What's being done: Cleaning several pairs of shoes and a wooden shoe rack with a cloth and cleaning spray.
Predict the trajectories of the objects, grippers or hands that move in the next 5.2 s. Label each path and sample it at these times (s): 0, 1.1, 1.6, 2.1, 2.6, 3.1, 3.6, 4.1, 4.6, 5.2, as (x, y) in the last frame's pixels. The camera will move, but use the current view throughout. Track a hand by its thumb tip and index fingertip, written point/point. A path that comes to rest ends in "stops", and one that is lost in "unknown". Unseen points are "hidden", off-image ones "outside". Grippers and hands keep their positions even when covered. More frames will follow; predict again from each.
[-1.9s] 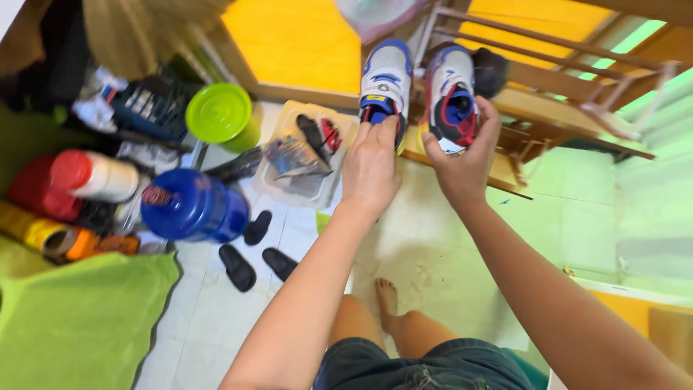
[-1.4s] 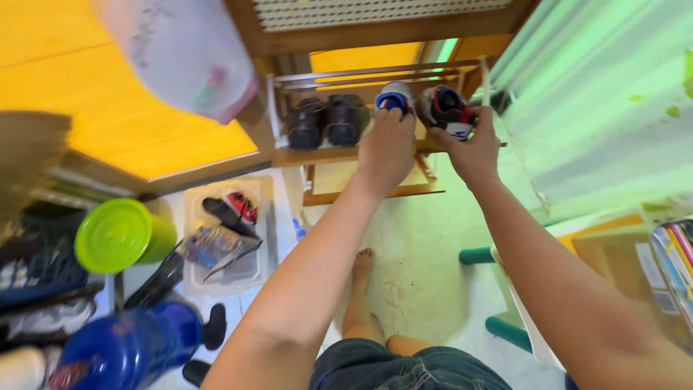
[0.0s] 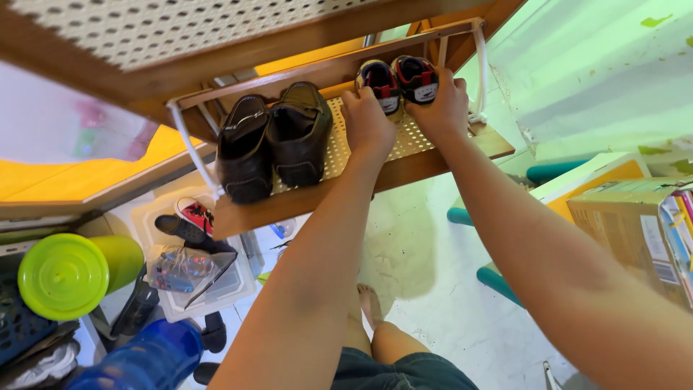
red canvas sneaker: hidden (280, 290) (280, 290) (303, 267) (295, 264) (250, 289) (245, 341) (246, 369) (253, 363) (261, 356)
red canvas sneaker: (197, 214) (197, 214) (197, 214) (197, 214) (197, 214) (245, 219) (241, 312) (240, 346) (250, 339) (262, 329)
small lime green cloth: (263, 278) (263, 278) (263, 278) (263, 278) (263, 278) (263, 278) (263, 278) (286, 292) (241, 353) (244, 318)
left hand: (382, 121)/(369, 93) (247, 381)/(246, 376) (296, 320)/(290, 321) (303, 267)/(309, 269) (295, 257)/(299, 253) (260, 290)/(259, 281) (244, 346)/(242, 319) (245, 363)/(238, 350) (252, 345)/(240, 344) (262, 351)/(264, 346)
right hand: (407, 113)/(437, 70) (236, 368)/(227, 343) (299, 293)/(294, 279) (314, 262)/(314, 249) (296, 258)/(300, 249) (252, 228)/(255, 220) (277, 314)/(268, 305) (303, 318)/(291, 305) (261, 362)/(245, 366) (239, 323)/(236, 320)

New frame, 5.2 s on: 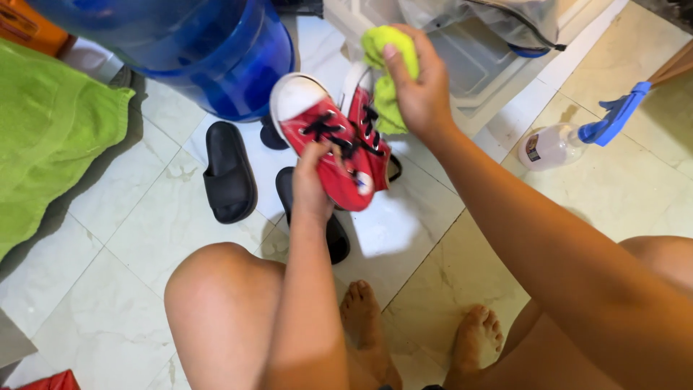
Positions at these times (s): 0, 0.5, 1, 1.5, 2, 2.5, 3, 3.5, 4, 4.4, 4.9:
red canvas sneaker: (322, 141) (299, 151) (304, 148) outside hidden hidden hidden hidden hidden hidden hidden
red canvas sneaker: (368, 128) (329, 110) (333, 120) outside hidden hidden hidden hidden hidden hidden hidden
small lime green cloth: (390, 70) (360, 114) (392, 181) (443, 199) stops
left hand: (322, 146)/(332, 148) (284, 140)/(305, 137) (287, 141)/(317, 116) outside unknown
right hand: (388, 48)/(384, 46) (368, 134)/(360, 117) (391, 205)/(385, 180) outside unknown

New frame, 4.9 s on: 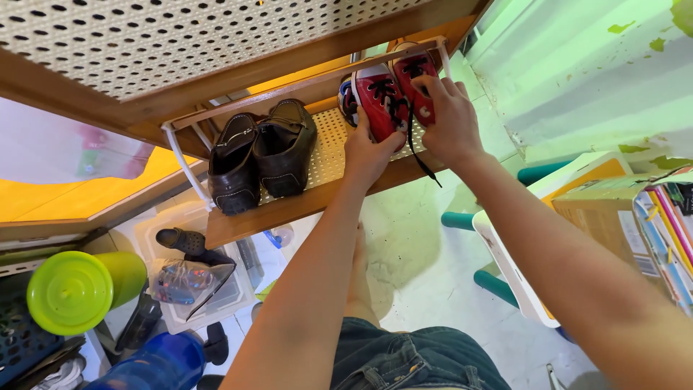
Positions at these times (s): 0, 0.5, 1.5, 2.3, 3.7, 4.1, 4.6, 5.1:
white and blue child's sneaker: hidden hidden hidden hidden hidden hidden (387, 84) (362, 84)
red canvas sneaker: (380, 102) (379, 96) (375, 98) (372, 93) (366, 108) (344, 113) (303, 159) (279, 164)
red canvas sneaker: (418, 85) (412, 76) (417, 89) (421, 92) (406, 113) (367, 101) (332, 151) (313, 148)
left hand: (404, 135)/(358, 108) (401, 121)/(355, 100) (404, 135)/(369, 101) (397, 119)/(369, 93) (379, 136)/(368, 135) (388, 126)/(360, 123) (325, 164)/(312, 159) (299, 169)/(294, 159)
right hand: (434, 120)/(421, 81) (432, 120)/(411, 89) (427, 114)/(441, 88) (435, 126)/(440, 110) (409, 131)/(423, 111) (385, 146)/(386, 117) (364, 121)/(370, 85) (342, 123)/(365, 103)

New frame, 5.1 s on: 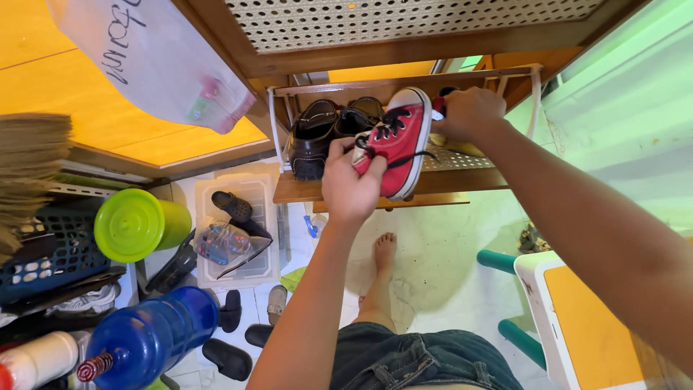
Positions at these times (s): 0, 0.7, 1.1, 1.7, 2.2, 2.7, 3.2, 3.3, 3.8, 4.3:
white and blue child's sneaker: (439, 110) (437, 115) (434, 114) (422, 110) (422, 110) (422, 110) (422, 110) (422, 110) (419, 117) (442, 112)
white and blue child's sneaker: (453, 97) (460, 120) (454, 115) (456, 117) (471, 118) (474, 108) (484, 109) (478, 107) (483, 96) (483, 96)
red canvas sneaker: (363, 149) (353, 147) (351, 147) (387, 140) (388, 140) (390, 143) (391, 146) stops
red canvas sneaker: (398, 143) (390, 134) (391, 132) (415, 162) (420, 163) (420, 170) (421, 174) (420, 174) (415, 182) (417, 181)
left hand: (381, 158)/(377, 149) (371, 156)/(369, 149) (372, 155)/(370, 140) (404, 184)/(394, 170) (409, 180)/(399, 167) (409, 180)/(398, 164) (408, 185)/(396, 168) (406, 186)/(396, 170) (401, 188)/(392, 169) (401, 187)/(393, 169)
right hand: (421, 130)/(447, 117) (449, 126)/(454, 103) (460, 121)/(452, 108) (439, 94)/(457, 89) (471, 124)/(486, 124) (491, 126)/(519, 140) (473, 120)/(501, 121) (474, 121)/(505, 114) (433, 146)/(430, 121) (439, 143)/(448, 126)

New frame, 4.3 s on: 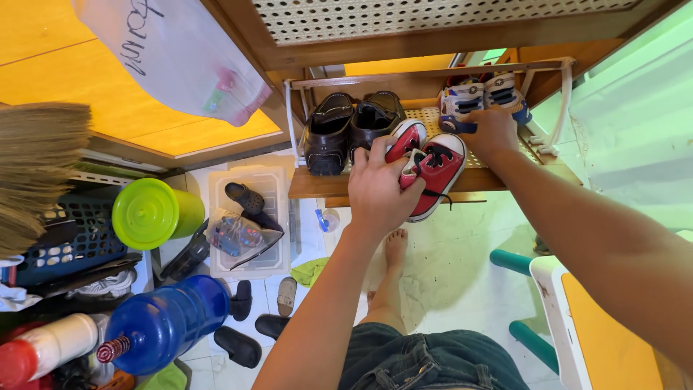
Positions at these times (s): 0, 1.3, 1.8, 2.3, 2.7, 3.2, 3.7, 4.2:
white and blue child's sneaker: (460, 105) (455, 88) stops
red canvas sneaker: (405, 141) (492, 99) (479, 98) (488, 95) (498, 105) (487, 101) (494, 92) (526, 86)
red canvas sneaker: (436, 175) (527, 106) (523, 98) (524, 104) (532, 110) (527, 109) (546, 122) (557, 129)
left hand: (419, 182)/(411, 164) (499, 147)/(481, 126) (485, 141)/(476, 106) (491, 140)/(484, 120) (502, 152)/(477, 98) (480, 145)/(466, 112) (460, 112)/(465, 109) (507, 86)/(508, 41)
right hand: (456, 137)/(466, 119) (528, 115)/(559, 102) (535, 119)/(539, 99) (532, 134)/(545, 126) (515, 149)/(550, 110) (526, 145)/(549, 129) (539, 142)/(553, 133) (551, 146)/(559, 144)

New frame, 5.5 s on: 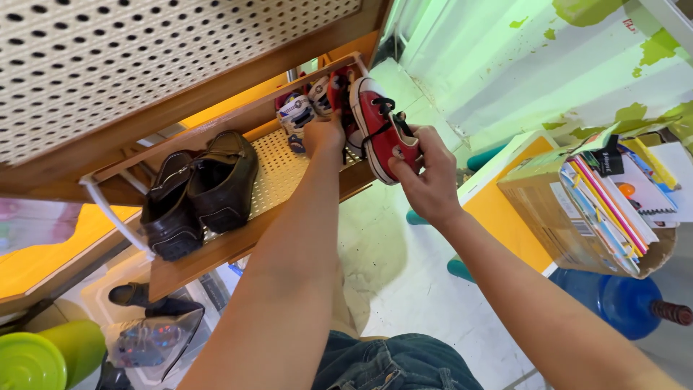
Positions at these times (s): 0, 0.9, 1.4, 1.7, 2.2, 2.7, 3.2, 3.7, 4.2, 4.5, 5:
red canvas sneaker: (342, 97) (338, 114) (338, 114) (342, 116) (345, 116) (342, 117) (310, 132) stops
red canvas sneaker: (384, 130) (301, 159) (303, 132) (311, 136) (313, 132) (312, 130) (281, 145) stops
dark leather loafer: (172, 206) (172, 206) (172, 206) (172, 206) (172, 206) (172, 206) (155, 200) (152, 203) (144, 209) (146, 211) (138, 224)
dark leather loafer: (223, 181) (223, 181) (223, 181) (223, 181) (223, 181) (223, 181) (197, 193) (184, 194) (186, 195) (193, 191) (182, 199)
left hand: (340, 111)/(335, 125) (248, 119)/(280, 135) (317, 140)/(309, 127) (325, 145)/(311, 142) (318, 150)/(312, 138) (320, 147)/(307, 155) (206, 201)/(170, 194) (197, 234)/(157, 209) (193, 233)/(161, 203) (203, 233)/(148, 198) (201, 300)/(156, 293)
right hand: (395, 158)/(402, 140) (348, 180)/(331, 140) (309, 174)/(334, 151) (352, 145)/(368, 122) (357, 151)/(361, 124) (351, 150)/(355, 119) (231, 185)/(233, 157) (211, 206)/(220, 184) (218, 203)/(216, 182) (216, 208)/(212, 165) (189, 306)/(160, 273)

